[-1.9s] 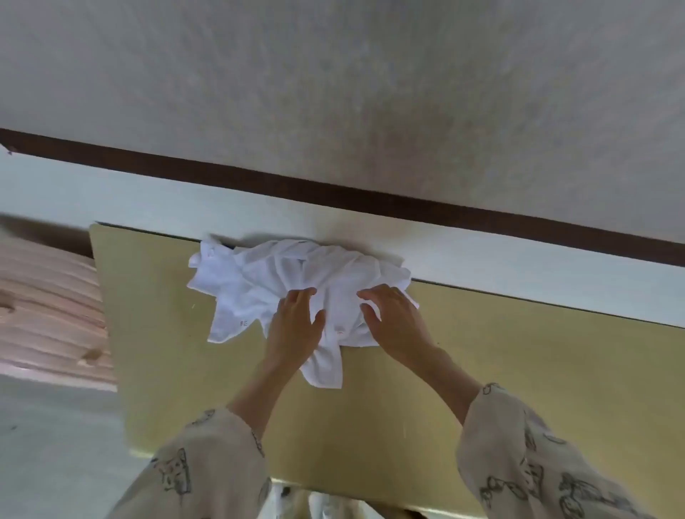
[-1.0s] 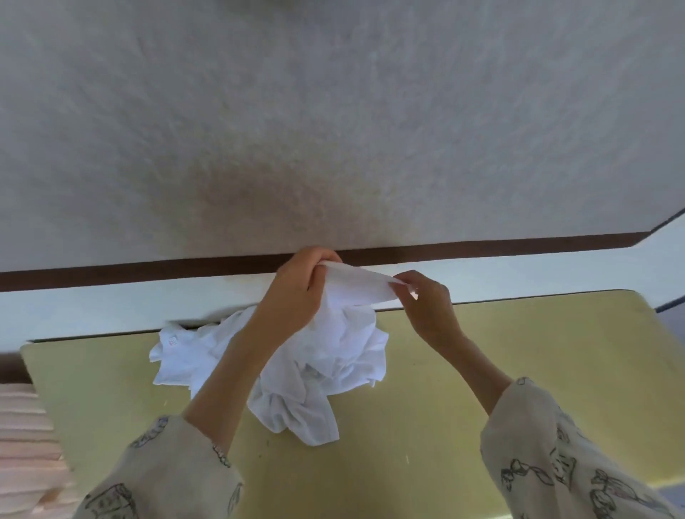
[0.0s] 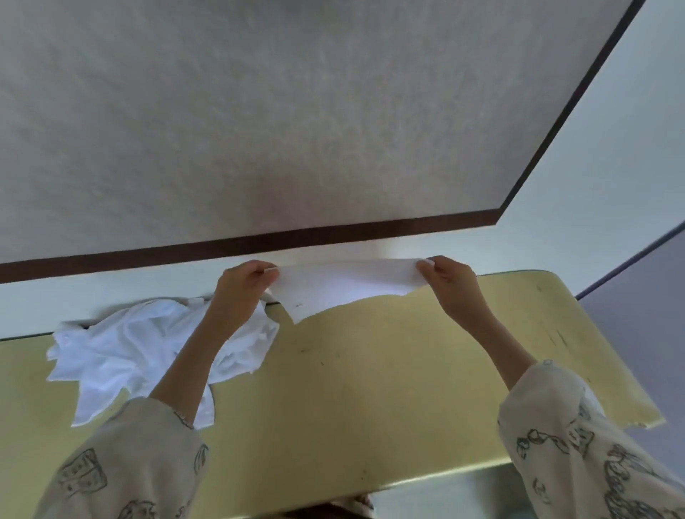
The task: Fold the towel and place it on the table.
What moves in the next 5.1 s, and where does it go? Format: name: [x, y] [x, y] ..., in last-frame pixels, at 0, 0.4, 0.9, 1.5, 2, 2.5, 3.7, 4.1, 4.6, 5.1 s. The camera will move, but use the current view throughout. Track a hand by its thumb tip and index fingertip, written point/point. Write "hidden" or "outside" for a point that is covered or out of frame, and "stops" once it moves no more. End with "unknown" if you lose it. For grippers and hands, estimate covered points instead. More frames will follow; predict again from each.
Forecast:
small white towel: [345, 284] [363, 380] [365, 377] [363, 378] [363, 377] [363, 378] [358, 382] [350, 379] [376, 370] [381, 370]
left hand: [273, 270]/[276, 271] [303, 389]/[305, 394] [314, 352]/[313, 353] [311, 354]/[310, 353] [308, 350]/[301, 356] [352, 380]/[347, 359] [314, 373]/[307, 382] [305, 368]/[293, 363] [356, 352]/[357, 349] [403, 373]/[401, 366]
right hand: [422, 263]/[420, 277] [425, 374]/[429, 386] [415, 347]/[409, 346] [411, 348]/[410, 347] [408, 347]/[410, 345] [373, 375]/[378, 357] [348, 383]/[351, 359] [335, 381]/[340, 356] [405, 376]/[393, 371] [412, 378]/[405, 385]

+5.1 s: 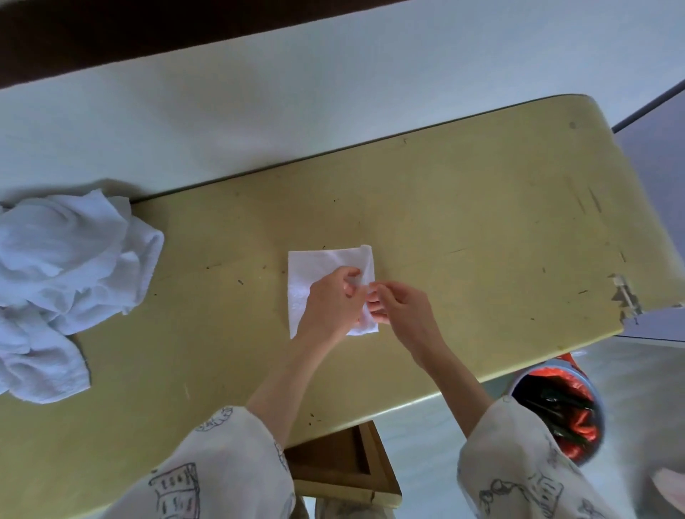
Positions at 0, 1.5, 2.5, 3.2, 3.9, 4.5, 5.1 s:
small white towel: [326, 284] [327, 293] [312, 318] outside hidden hidden hidden
left hand: [360, 282]/[359, 269] [325, 321]/[312, 271] [319, 289]/[305, 281] outside unknown
right hand: [374, 288]/[363, 298] [342, 291]/[346, 255] [335, 293]/[340, 273] outside unknown

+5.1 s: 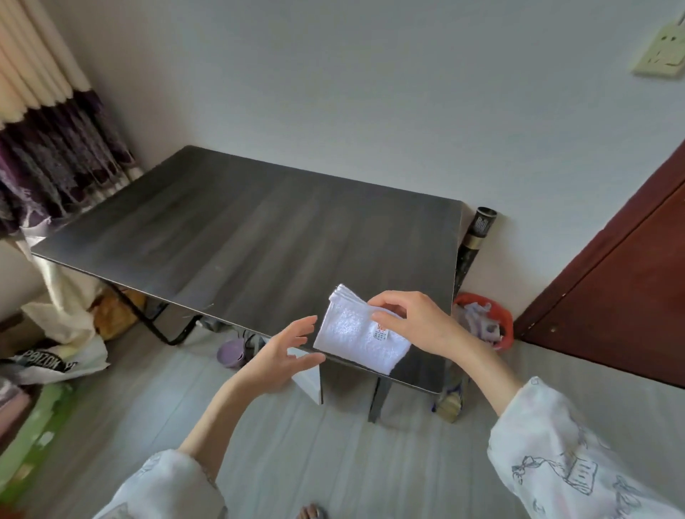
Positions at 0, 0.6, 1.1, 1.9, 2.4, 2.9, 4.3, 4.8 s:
small white towel: [360, 333] [352, 279] [349, 276] [349, 276] hidden hidden hidden hidden
left hand: [323, 357]/[321, 320] [325, 280]/[328, 278] [322, 277]/[323, 280] [355, 355]/[363, 357] outside unknown
right hand: [372, 313]/[363, 313] [360, 256]/[358, 260] [368, 255]/[366, 255] [408, 414]/[417, 408] outside unknown

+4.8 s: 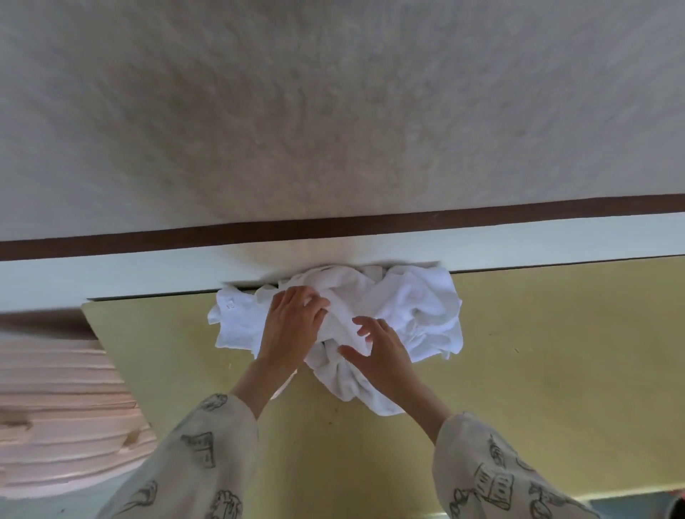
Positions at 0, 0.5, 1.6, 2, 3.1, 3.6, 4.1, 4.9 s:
small white towel: [340, 310] [414, 315] outside [620, 411] [584, 387] [587, 388] [582, 387] [580, 386]
left hand: [324, 312]/[326, 315] [363, 246]/[361, 243] [604, 342]/[597, 335] [539, 395]/[536, 389] [523, 336]/[518, 337] [517, 336]/[506, 330] [565, 388]/[558, 359] [517, 362]/[499, 366]
right hand: [339, 343]/[350, 317] [466, 289]/[458, 299] outside outside/[680, 416] [645, 366]/[640, 370] [660, 366]/[656, 354] [605, 390]/[608, 366] [571, 388]/[576, 360]

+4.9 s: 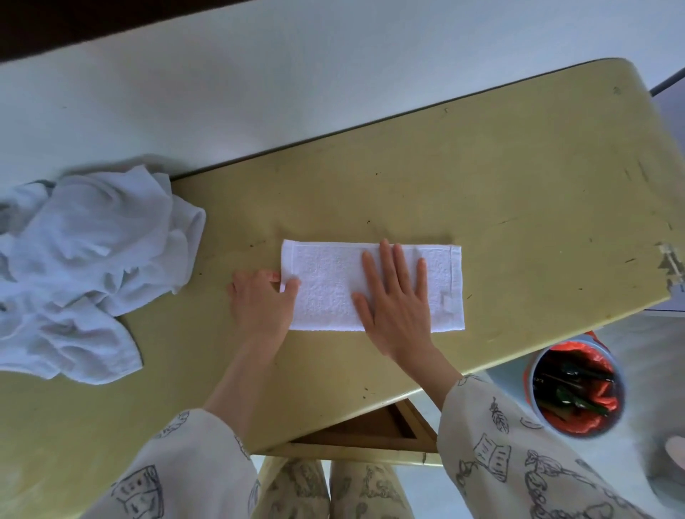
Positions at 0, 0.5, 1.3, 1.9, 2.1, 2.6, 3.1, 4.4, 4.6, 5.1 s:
small white towel: [366, 286] [363, 287] [411, 281] [419, 290] [418, 289] [409, 287] [409, 284] [405, 286] [402, 292] [400, 301]
left hand: [292, 274]/[280, 282] [295, 270]/[291, 266] [442, 282]/[445, 262] [398, 288]/[416, 267] [392, 302]/[411, 281] [397, 333]/[392, 285] [384, 321]/[398, 283] [402, 288]/[394, 248] [379, 259]/[373, 244] [388, 295]/[370, 298]
right hand: [358, 290]/[372, 253] [352, 284]/[366, 248] [467, 296]/[452, 297] [460, 289]/[452, 290] [462, 288]/[455, 289] [424, 281]/[431, 254] [425, 275]/[435, 247] [418, 278]/[430, 248] [416, 281]/[425, 247] [415, 286]/[413, 252]

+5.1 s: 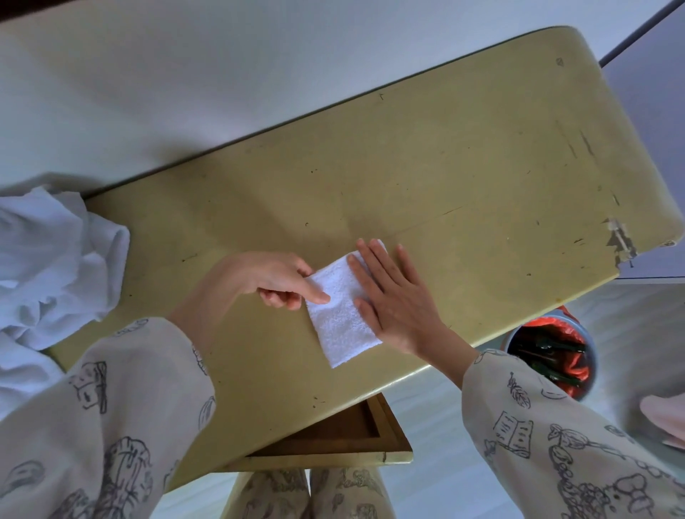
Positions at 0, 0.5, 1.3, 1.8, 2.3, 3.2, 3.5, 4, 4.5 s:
small white towel: [345, 305] [338, 305] [339, 311] [347, 328] [315, 357] hidden hidden hidden hidden
left hand: [329, 301]/[315, 304] [303, 259]/[297, 261] [344, 339]/[319, 282] [352, 284]/[325, 264] [321, 325]/[322, 299] unknown
right hand: [358, 289]/[357, 251] [356, 293]/[351, 253] [357, 292]/[354, 256] [363, 292]/[379, 278] [328, 333]/[334, 329] unknown

